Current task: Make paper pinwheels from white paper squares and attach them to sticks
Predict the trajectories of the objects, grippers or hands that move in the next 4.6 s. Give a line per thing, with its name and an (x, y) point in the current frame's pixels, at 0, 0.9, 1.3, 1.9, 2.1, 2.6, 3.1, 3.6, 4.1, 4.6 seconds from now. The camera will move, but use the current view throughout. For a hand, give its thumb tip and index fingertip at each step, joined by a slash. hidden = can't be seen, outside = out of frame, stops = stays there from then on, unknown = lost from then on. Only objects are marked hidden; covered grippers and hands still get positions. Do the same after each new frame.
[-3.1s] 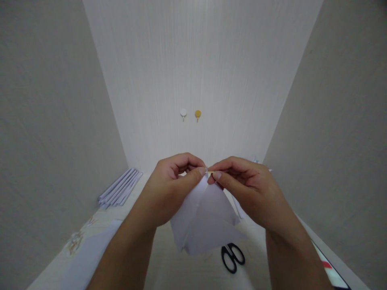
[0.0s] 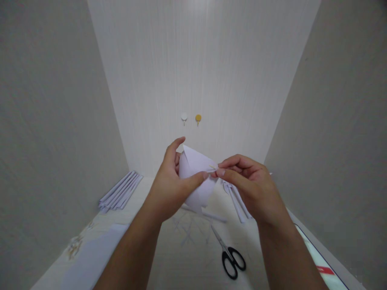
white paper pinwheel: (197, 174) (206, 188) (202, 204) (201, 209) stops
short wooden toothpick: (213, 169) (213, 169) (211, 172) (213, 176) (214, 176) (214, 175) (215, 177) (214, 178) (211, 182) (206, 185)
right hand: (215, 172)/(219, 170) (211, 174)/(216, 170) (211, 177)/(215, 173) (216, 177)/(217, 175) (216, 177)/(219, 174) (218, 176)/(221, 176) (217, 178)/(221, 177) (218, 180)/(221, 178) (217, 185)/(220, 182) (207, 190)/(214, 181)

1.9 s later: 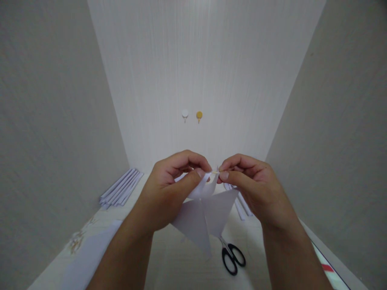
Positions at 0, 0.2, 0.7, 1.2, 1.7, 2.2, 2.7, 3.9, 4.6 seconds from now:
white paper pinwheel: (203, 205) (204, 207) (203, 208) (202, 207) (203, 210) (200, 208) (202, 208) (206, 194) (206, 178)
short wooden toothpick: (215, 172) (216, 172) (217, 172) (217, 173) (216, 174) (213, 179) (208, 181) (208, 177) (214, 166)
left hand: (204, 170)/(208, 172) (206, 171)/(210, 170) (209, 173)/(210, 170) (207, 172)/(211, 174) (209, 172)/(212, 173) (212, 176)/(213, 178) (201, 177)/(210, 181) (205, 177)/(211, 177) (196, 164)/(200, 163)
right hand: (217, 174)/(219, 171) (218, 173)/(221, 171) (220, 173)/(224, 172) (219, 175)/(223, 174) (220, 176)/(223, 175) (219, 182)/(222, 178) (209, 187)/(216, 178) (208, 179)/(211, 178) (213, 169)/(220, 168)

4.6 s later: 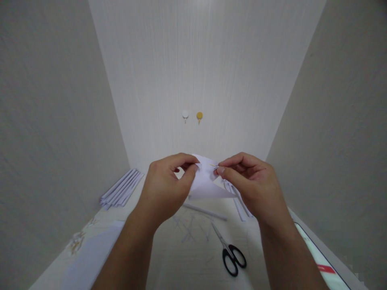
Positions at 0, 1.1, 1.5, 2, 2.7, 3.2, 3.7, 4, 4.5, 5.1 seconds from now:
white paper pinwheel: (206, 179) (203, 200) (203, 203) (203, 204) (203, 201) (202, 184) (200, 182) (200, 180) (204, 172) (208, 179)
short wooden toothpick: (214, 167) (213, 180) (209, 186) (207, 188) (205, 187) (208, 182) hidden hidden hidden (210, 175)
left hand: (196, 165)/(200, 164) (209, 174)/(210, 186) (212, 179)/(212, 186) (207, 180)/(210, 183) (199, 181)/(206, 188) (201, 178)/(207, 182) (203, 178)/(207, 180) (203, 179)/(206, 177) (196, 170)/(198, 157) (200, 170)/(205, 173)
right hand: (213, 169)/(219, 169) (217, 184)/(221, 181) (214, 189)/(218, 185) (210, 189)/(215, 187) (210, 190)/(217, 186) (205, 186)/(212, 184) (208, 185)/(205, 179) (208, 185)/(202, 179) (215, 181)/(210, 179) (214, 179)/(211, 176)

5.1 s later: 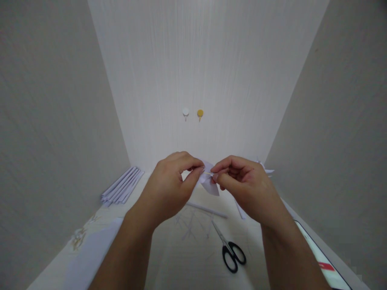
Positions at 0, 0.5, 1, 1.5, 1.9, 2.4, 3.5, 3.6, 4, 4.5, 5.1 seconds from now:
white paper pinwheel: (207, 177) (206, 182) (205, 185) (205, 184) (205, 189) (205, 191) (205, 190) (206, 190) (206, 188) (205, 180) (204, 174)
short wooden toothpick: (210, 173) (210, 172) (209, 175) (209, 176) (210, 182) (210, 184) (209, 184) (209, 183) (210, 182) (208, 176) (209, 172)
left hand: (200, 167)/(205, 171) (202, 171)/(204, 180) (204, 171)/(205, 183) (204, 173)/(206, 181) (207, 179)/(210, 186) (205, 182)/(205, 184) (202, 182)/(207, 186) (202, 182)/(207, 186) (204, 181)/(208, 187) (198, 173)/(202, 176) (190, 166)/(201, 172)
right hand: (214, 177)/(211, 173) (216, 175)/(213, 172) (213, 178)/(212, 175) (211, 178)/(212, 175) (212, 182)/(213, 181) (213, 184)/(213, 182) (214, 182)/(214, 180) (215, 182)/(215, 180) (214, 181)/(214, 182) (213, 175)/(210, 175) (213, 172)/(211, 172)

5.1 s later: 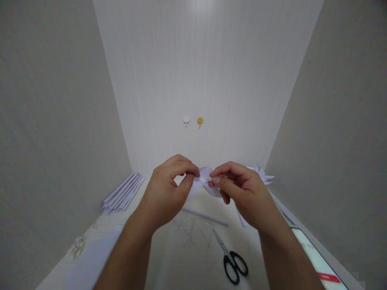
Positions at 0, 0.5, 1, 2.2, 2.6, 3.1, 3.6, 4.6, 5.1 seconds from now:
white paper pinwheel: (203, 181) (204, 182) (204, 183) (205, 189) (206, 190) (205, 190) (204, 186) (205, 186) (205, 191)
left hand: (190, 174)/(200, 180) (195, 175)/(202, 179) (198, 176)/(201, 181) (200, 180)/(202, 185) (202, 183)/(202, 186) (200, 181)/(193, 190) (200, 179)/(193, 187) (204, 179)/(206, 182) (204, 183)/(208, 188)

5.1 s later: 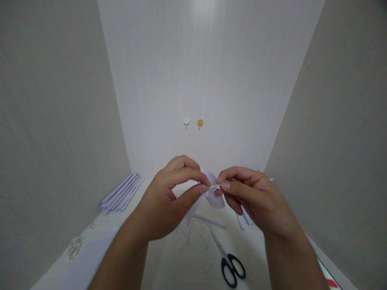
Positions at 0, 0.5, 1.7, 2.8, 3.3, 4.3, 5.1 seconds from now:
white paper pinwheel: (209, 192) (209, 191) (210, 187) (209, 188) (210, 186) (209, 182) (207, 183)
short wooden toothpick: (213, 187) (213, 187) (215, 185) (213, 187) (212, 183) (211, 182) (206, 184)
left hand: (207, 185)/(212, 189) (208, 185)/(212, 189) (210, 184)/(211, 189) (208, 184)/(203, 186) (204, 180)/(209, 184) (200, 179)/(205, 181) (200, 182)/(206, 183)
right hand: (220, 182)/(217, 183) (219, 182)/(216, 184) (221, 180)/(219, 180) (219, 183)/(217, 183) (218, 182)/(215, 181) (216, 180)/(214, 179) (210, 183)/(210, 182)

